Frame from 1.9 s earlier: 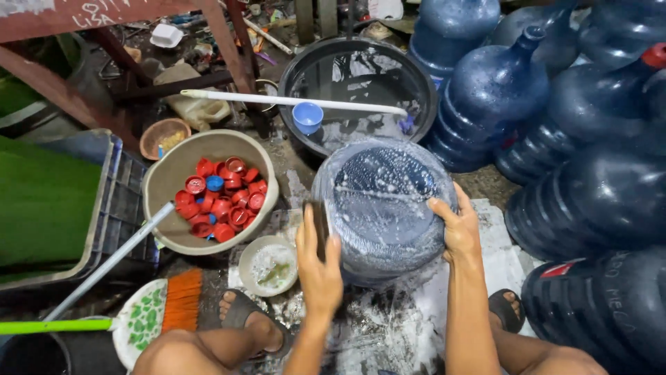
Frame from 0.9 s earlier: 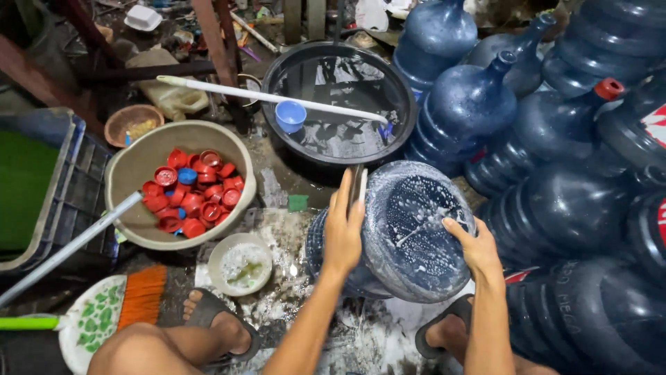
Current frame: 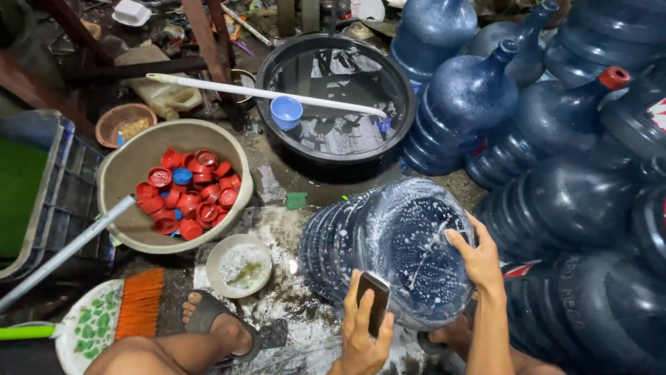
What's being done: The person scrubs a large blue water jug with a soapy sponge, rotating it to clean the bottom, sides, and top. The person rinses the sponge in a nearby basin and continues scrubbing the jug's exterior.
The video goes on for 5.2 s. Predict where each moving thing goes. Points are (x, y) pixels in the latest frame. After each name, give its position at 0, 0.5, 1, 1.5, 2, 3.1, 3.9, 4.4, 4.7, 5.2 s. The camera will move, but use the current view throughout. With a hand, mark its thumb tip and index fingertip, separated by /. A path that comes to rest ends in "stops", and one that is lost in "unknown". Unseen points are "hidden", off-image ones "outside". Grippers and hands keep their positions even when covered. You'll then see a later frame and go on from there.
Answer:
large blue water jug: (387, 252) (387, 234) (389, 269) (368, 275) (358, 268) (360, 244) (376, 219) stops
small dark scrubbing sponge: (373, 300) (370, 159) (295, 231) (287, 231) (287, 188) (322, 273) (315, 249) (331, 249) (326, 250) (315, 254)
left hand: (391, 316)/(373, 292) (375, 170)/(372, 145) (307, 237)/(283, 232) (299, 235)/(299, 242) (300, 195)/(281, 190) (324, 287)/(315, 262) (316, 263)/(303, 238) (341, 240)/(340, 246) (331, 263)/(328, 246) (317, 266)/(310, 250)
right hand: (444, 232)/(464, 213) (448, 227)/(466, 211) (480, 255)/(481, 250) (459, 242)/(450, 259) (428, 278)/(416, 284) (333, 278)/(347, 242) (356, 252)/(369, 231) (369, 256)/(375, 237) stops

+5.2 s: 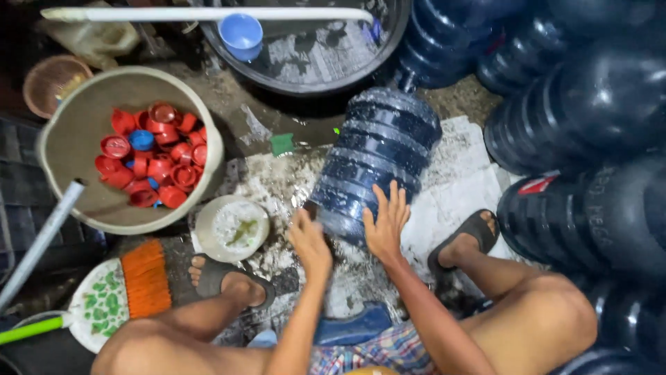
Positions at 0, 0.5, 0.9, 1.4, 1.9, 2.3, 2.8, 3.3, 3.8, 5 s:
large blue water jug: (375, 162) (373, 163) (380, 168) (389, 170) (386, 184) (389, 186) (386, 185) (378, 187) (378, 189) (384, 184)
small dark scrubbing sponge: (309, 214) (327, 232) (327, 213) (321, 204) (327, 208) (330, 226) (336, 230) (330, 242) (297, 223) (324, 221)
left hand: (314, 226)/(303, 210) (338, 243)/(320, 228) (329, 207)/(322, 195) (336, 209)/(329, 196) (335, 211)/(324, 200) (336, 234)/(327, 210) (342, 237)/(335, 213) (340, 253)/(319, 231) (303, 226)/(290, 215) (330, 228)/(326, 208)
right hand: (366, 209)/(374, 187) (357, 210)/(372, 184) (368, 217)/(386, 191) (376, 221)/(399, 194) (422, 218)/(417, 226) (378, 227)/(420, 209) (373, 228)/(418, 208) (360, 231)/(412, 207) (363, 240)/(421, 212) (394, 223)/(415, 207)

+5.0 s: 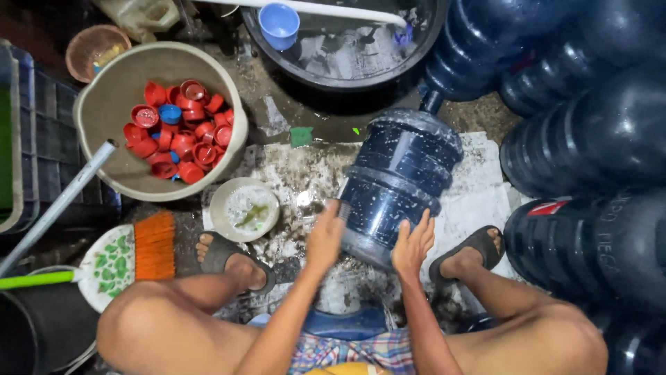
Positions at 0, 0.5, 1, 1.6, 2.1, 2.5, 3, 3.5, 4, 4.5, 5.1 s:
large blue water jug: (400, 185) (393, 185) (386, 182) (395, 198) (404, 194) (411, 193) (409, 192) (409, 193) (412, 191) (409, 191) (405, 190)
small dark scrubbing sponge: (338, 211) (339, 228) (237, 186) (245, 195) (331, 215) (330, 160) (331, 160) (335, 153) (344, 152) (341, 159) (336, 225)
left hand: (344, 219)/(341, 200) (359, 245)/(353, 220) (242, 185)/(231, 187) (252, 201)/(236, 197) (337, 222)/(320, 198) (344, 166)/(325, 145) (348, 169)/(324, 143) (348, 168)/(332, 141) (353, 168)/(343, 136) (359, 179)/(349, 145) (349, 226)/(326, 204)
right hand: (405, 224)/(427, 211) (394, 220)/(428, 208) (378, 213)/(418, 210) (366, 209)/(387, 186) (374, 190)/(388, 165) (383, 189)/(397, 164) (394, 180)/(396, 163) (394, 180)/(394, 164) (394, 180)/(392, 166) stops

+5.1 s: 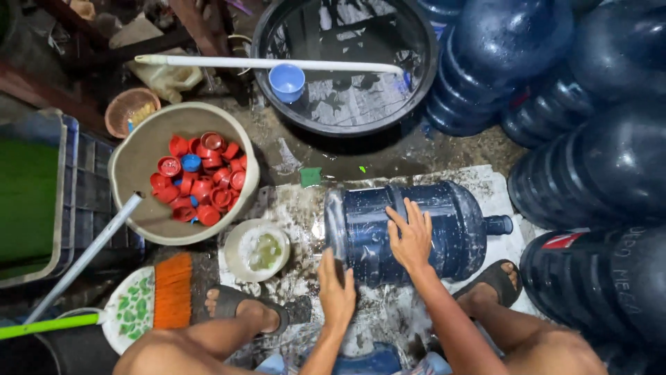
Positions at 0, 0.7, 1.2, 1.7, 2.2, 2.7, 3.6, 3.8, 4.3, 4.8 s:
large blue water jug: (406, 231) (405, 233) (408, 236) (410, 247) (409, 249) (406, 247) (409, 240) (410, 243) (412, 237) (410, 233)
small dark scrubbing sponge: (338, 269) (327, 201) (329, 201) (337, 213) (334, 227) (327, 232) (342, 241) (333, 190) (337, 194) (337, 186)
left hand: (350, 269)/(328, 248) (353, 213)/(324, 184) (352, 213)/(324, 187) (350, 222)/(332, 200) (354, 235)/(325, 214) (357, 239)/(318, 214) (355, 255)/(337, 225) (345, 198)/(334, 183) (349, 202)/(339, 184) (349, 194)/(339, 175)
right hand: (391, 222)/(386, 209) (388, 222)/(385, 209) (390, 231)/(389, 216) (397, 258)/(396, 239) (394, 260)/(395, 241) (391, 256)/(394, 237) (392, 255)/(394, 237) (392, 252)/(394, 235) (392, 240)/(391, 226) (388, 227)/(389, 214)

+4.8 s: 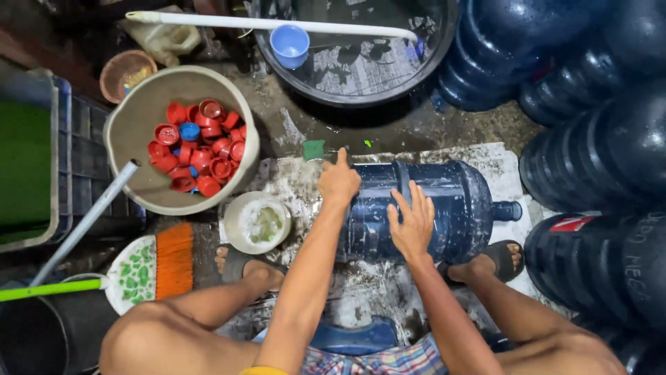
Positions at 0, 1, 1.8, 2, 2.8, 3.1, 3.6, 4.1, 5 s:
large blue water jug: (414, 213) (408, 209) (406, 215) (401, 215) (394, 187) (392, 194) (400, 223) (402, 223) (398, 227)
small dark scrubbing sponge: (339, 161) (331, 182) (331, 225) (320, 228) (330, 248) (319, 225) (317, 228) (327, 176) (324, 171)
left hand: (352, 170)/(342, 150) (347, 196)/(325, 168) (354, 234)/(326, 200) (342, 230)/(309, 202) (348, 247)/(318, 228) (342, 225)/(306, 209) (334, 232)/(307, 208) (340, 183)/(320, 159) (340, 177)/(313, 157)
right hand: (391, 206)/(393, 192) (386, 195)/(385, 181) (491, 203)/(487, 214) (494, 201)/(498, 209) (383, 181)/(389, 159) (386, 195)/(388, 174) (384, 203)/(399, 183) (380, 212)/(393, 191) (394, 223)/(391, 203)

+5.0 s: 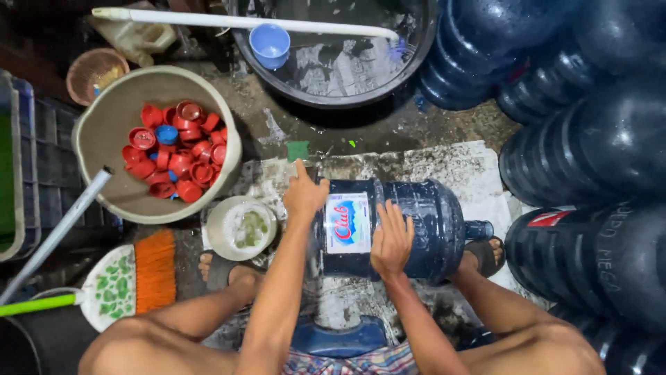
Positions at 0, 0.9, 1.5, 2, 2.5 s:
small dark scrubbing sponge: (310, 175) (364, 171) (367, 213) (340, 224) (297, 259)
left hand: (326, 181)/(298, 161) (376, 185)/(371, 164) (382, 221)/(373, 193) (354, 239)/(349, 209) (291, 256)/(287, 244)
right hand: (381, 225)/(378, 205) (396, 220)/(395, 200) (398, 216)/(394, 196) (395, 213)/(392, 195) (399, 205)/(403, 186)

